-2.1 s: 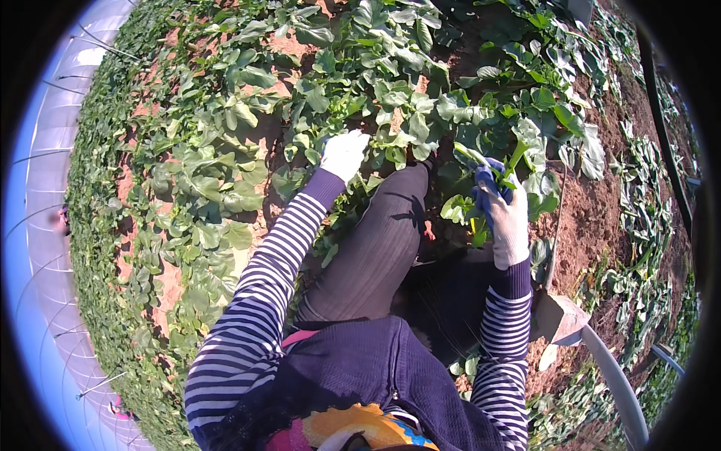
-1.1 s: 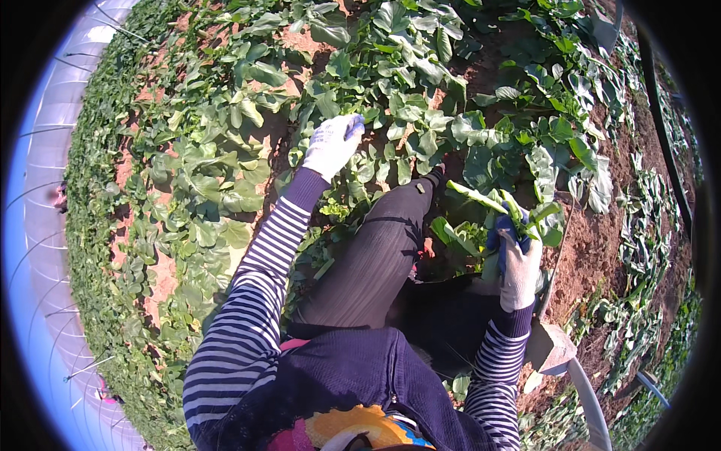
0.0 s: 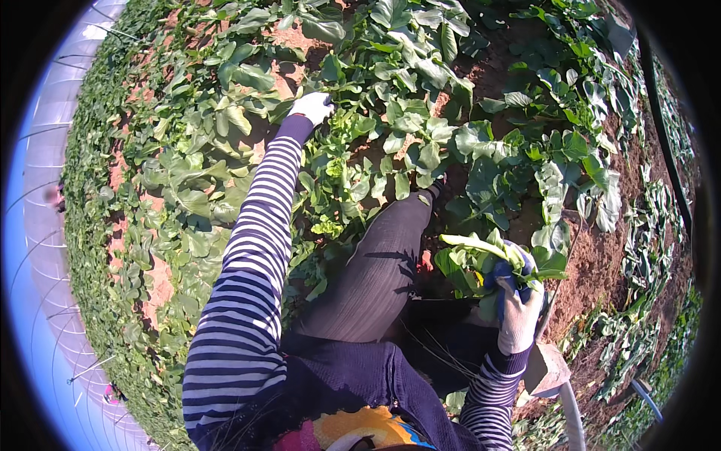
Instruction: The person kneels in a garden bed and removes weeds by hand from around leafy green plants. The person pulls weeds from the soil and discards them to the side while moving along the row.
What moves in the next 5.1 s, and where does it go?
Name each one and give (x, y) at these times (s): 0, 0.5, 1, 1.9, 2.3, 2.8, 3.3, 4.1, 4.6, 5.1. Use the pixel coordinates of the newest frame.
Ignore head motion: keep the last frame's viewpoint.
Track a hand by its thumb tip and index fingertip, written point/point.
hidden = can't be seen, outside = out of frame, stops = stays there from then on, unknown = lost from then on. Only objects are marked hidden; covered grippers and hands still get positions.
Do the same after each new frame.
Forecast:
bunch of leafy green stalks: (496, 255) (490, 254) (500, 248) (495, 245) (488, 276) (514, 264) (513, 262) (489, 262) hidden hidden
leafy green stalk: (336, 97) (336, 100) (315, 93) (311, 101) (427, 263) hidden hidden hidden hidden hidden
left hand: (333, 107)/(325, 103) (318, 110)/(316, 112) (282, 103)/(297, 83) (294, 103)/(291, 92) (376, 259)/(387, 238) (313, 132)/(307, 116) (276, 130)/(276, 129) (475, 270)/(491, 241) (478, 275)/(489, 253) (312, 134)/(320, 124)
right hand: (496, 277)/(506, 246) (494, 274)/(502, 243) (495, 266)/(504, 238) (488, 262)/(500, 232) (478, 283)/(492, 243) (527, 253)/(520, 236) (536, 250)/(528, 231) (469, 274)/(477, 242) (657, 330)/(654, 310) (519, 257)/(504, 236)

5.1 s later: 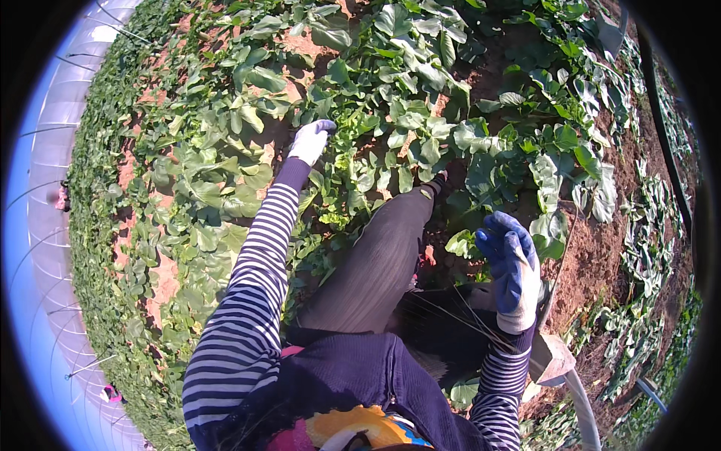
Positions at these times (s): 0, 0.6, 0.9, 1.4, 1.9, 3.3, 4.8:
left hand: (323, 132)/(332, 124) (320, 133)/(319, 135) (323, 140)/(321, 141) (324, 138)/(322, 135) (320, 123)/(313, 122) (376, 141)/(371, 142) (470, 230)/(485, 206)
right hand: (517, 234)/(503, 218) (527, 240)/(510, 224) (525, 241)/(506, 228) (523, 238)/(505, 224) (523, 235)/(505, 221) (556, 257)/(535, 216) (547, 252)/(543, 221)

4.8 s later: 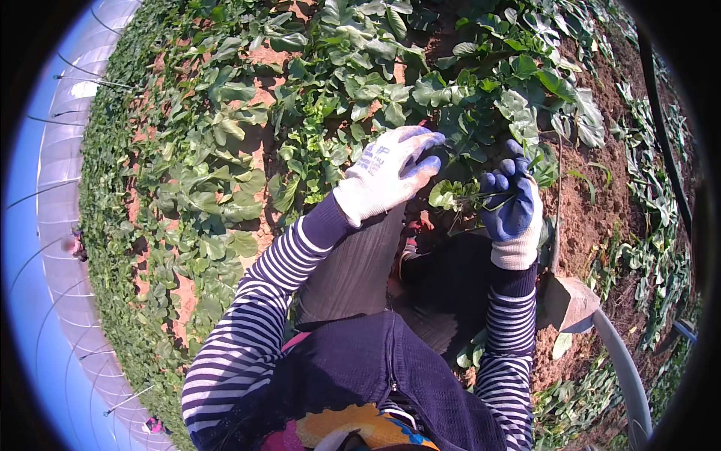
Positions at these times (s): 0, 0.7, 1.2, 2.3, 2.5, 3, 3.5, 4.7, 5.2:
bunch of thin grassy weeds: (505, 194) (489, 198) (476, 188) (494, 188) (498, 191) (497, 180) (565, 154) hidden hidden
left hand: (432, 169)/(441, 142) (353, 127)/(344, 130) (448, 206)/(457, 174) (342, 116)/(340, 118) (342, 125)/(342, 122) (492, 181)/(499, 153) (530, 236)/(534, 221) (556, 193)/(553, 180) (549, 217)/(546, 201)
right hand: (524, 172)/(511, 144) (518, 162)/(492, 143) (494, 164)/(468, 150) (513, 169)/(484, 145) (507, 160)/(481, 145) (507, 163)/(491, 145) (564, 172)/(544, 157) (483, 133)/(486, 131) (477, 131)/(475, 129)

